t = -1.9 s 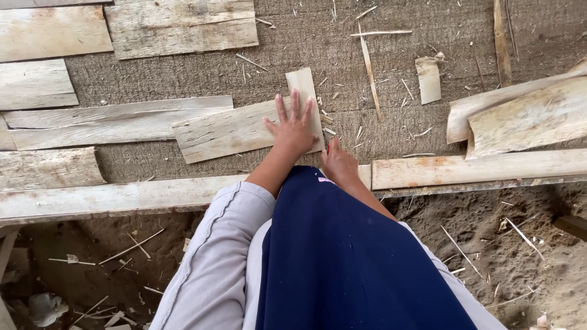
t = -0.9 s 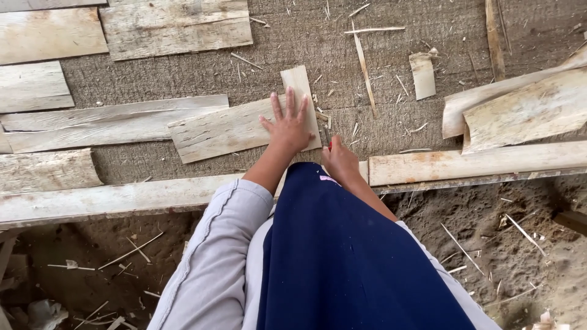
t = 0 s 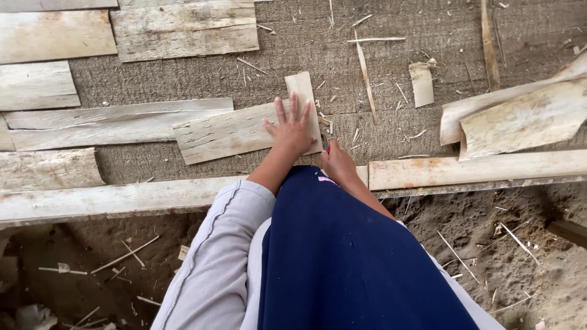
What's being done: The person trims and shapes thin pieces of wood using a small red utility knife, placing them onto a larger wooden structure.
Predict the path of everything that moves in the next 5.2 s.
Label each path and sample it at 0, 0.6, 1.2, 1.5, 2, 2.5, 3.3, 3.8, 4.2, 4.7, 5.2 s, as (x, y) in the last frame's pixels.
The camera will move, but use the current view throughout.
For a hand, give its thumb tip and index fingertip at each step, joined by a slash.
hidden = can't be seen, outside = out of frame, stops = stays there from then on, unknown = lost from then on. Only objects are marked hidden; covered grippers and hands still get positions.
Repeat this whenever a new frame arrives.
red utility knife: (328, 148) (336, 131) (341, 132) (342, 137) (328, 140) (334, 114) (196, 124) (212, 134) (189, 138) (191, 138) (195, 145)
wide rectangular veneer sheet: (238, 132) (235, 133) (235, 139) (229, 150) (271, 109) (282, 88) (162, 124) (167, 171) (163, 169) (163, 166) (154, 166)
small pale veneer strip: (305, 112) (302, 114) (310, 107) (316, 82) stops
left hand: (316, 139)/(308, 105) (295, 126)/(294, 96) (285, 113)/(288, 95) (283, 103)/(284, 96) (234, 86)/(232, 79) (262, 117)/(246, 101) (162, 162)/(156, 144) (175, 167)/(161, 144) (189, 185)/(168, 157) stops
right hand: (321, 153)/(328, 152) (327, 145)/(340, 131) (320, 139)/(323, 138) (337, 148)/(348, 127) (305, 134)/(311, 121) (317, 107)/(320, 99) (188, 133)/(187, 125) (209, 146)/(209, 140) (188, 151)/(190, 145) (193, 145)/(193, 138) (193, 155)/(196, 146)

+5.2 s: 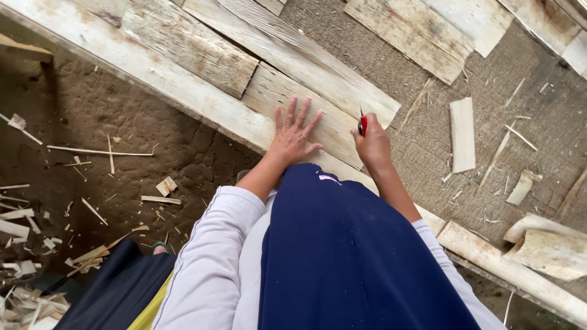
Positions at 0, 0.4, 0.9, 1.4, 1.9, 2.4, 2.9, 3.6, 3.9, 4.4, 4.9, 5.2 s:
red utility knife: (363, 125) (378, 142) (395, 140) (397, 137) (395, 146) (390, 148) (389, 148) (390, 150) (400, 138) (401, 134) stops
wide rectangular veneer sheet: (305, 116) (307, 116) (312, 116) (311, 117) (311, 117) (312, 118) (312, 117) (312, 118) stops
left hand: (321, 147)/(322, 113) (325, 144)/(327, 110) (326, 144)/(327, 109) (327, 143)/(326, 110) (327, 143)/(326, 110) (325, 143)/(325, 111) (324, 143)/(324, 111) (323, 143)/(324, 111) (327, 125)/(327, 93) (337, 82)/(338, 51) (331, 81)/(332, 51) (330, 81)/(331, 51)
right hand: (353, 131)/(362, 126) (364, 146)/(375, 145) (386, 127)/(390, 130) (388, 124)/(392, 127) (385, 137)/(389, 137) (377, 141)/(386, 139) (376, 141)/(384, 139) (377, 142)/(384, 141) (392, 128)/(402, 126) (391, 123)/(401, 120) stops

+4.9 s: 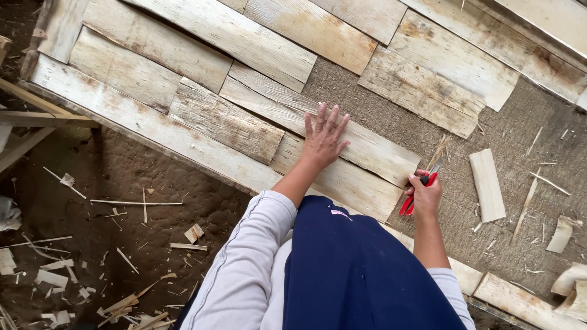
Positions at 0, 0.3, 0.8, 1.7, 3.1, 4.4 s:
red utility knife: (421, 186) (422, 185) (421, 184) (437, 179) (477, 141) (482, 139)
left hand: (349, 142)/(347, 116) (348, 142)/(347, 117) (349, 141)/(348, 116) (352, 140)/(350, 114) (385, 116)/(381, 92) (386, 117)/(384, 91)
right hand: (410, 176)/(418, 172) (410, 175)/(417, 172) (409, 175)/(416, 172) (426, 168)/(434, 168) (467, 131)/(469, 136) (473, 125)/(477, 131)

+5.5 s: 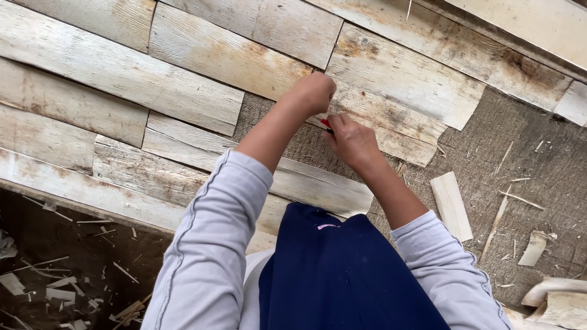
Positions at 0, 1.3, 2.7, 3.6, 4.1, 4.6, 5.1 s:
red utility knife: (328, 125) (470, 236) (384, 115) (378, 117) (378, 119) (376, 122) (383, 121)
small pale veneer strip: (451, 207) (459, 214) (336, 109) (334, 100) (335, 101) (338, 105) (342, 105)
left hand: (323, 102)/(328, 104) (426, 232)/(427, 216) (302, 101)/(309, 84) (301, 99)/(308, 75) (303, 101)/(307, 76) (311, 96)/(316, 93) (316, 106)/(319, 93)
right hand: (327, 132)/(330, 122) (461, 245)/(474, 224) (374, 123)/(374, 118) (367, 130)/(376, 104) (364, 131)/(375, 104) (363, 130)/(375, 103) (374, 139)/(376, 102)

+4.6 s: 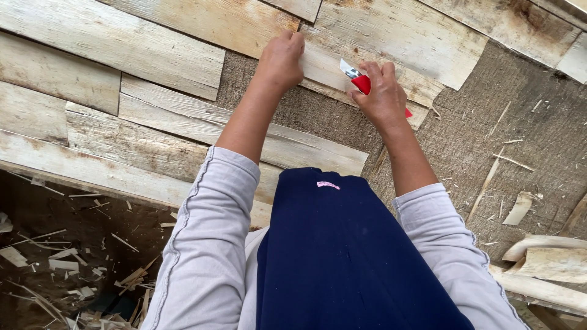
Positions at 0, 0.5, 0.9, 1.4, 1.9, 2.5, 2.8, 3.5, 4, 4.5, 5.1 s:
red utility knife: (364, 85) (370, 84) (370, 84) (317, 85) (311, 80) (324, 85) (325, 85) (345, 92) (361, 99) (374, 104) (383, 108)
left hand: (294, 57)/(299, 54) (300, 68)/(303, 54) (304, 71)/(301, 61) (302, 72)/(299, 55) (297, 52)/(303, 49) (298, 53)/(306, 52) (307, 67)/(308, 55) (334, 78)/(313, 54) (326, 81)/(325, 60) (336, 82)/(338, 70) (358, 90)/(346, 72)
right hand: (350, 95)/(364, 65) (361, 104)/(364, 63) (359, 103)/(364, 65) (316, 96)/(323, 85) (312, 90)/(318, 80) (328, 95)/(338, 91) (329, 96)/(339, 92) (351, 101)/(360, 99) (365, 108)/(373, 105) (382, 111)/(387, 111) (396, 114)/(395, 114)

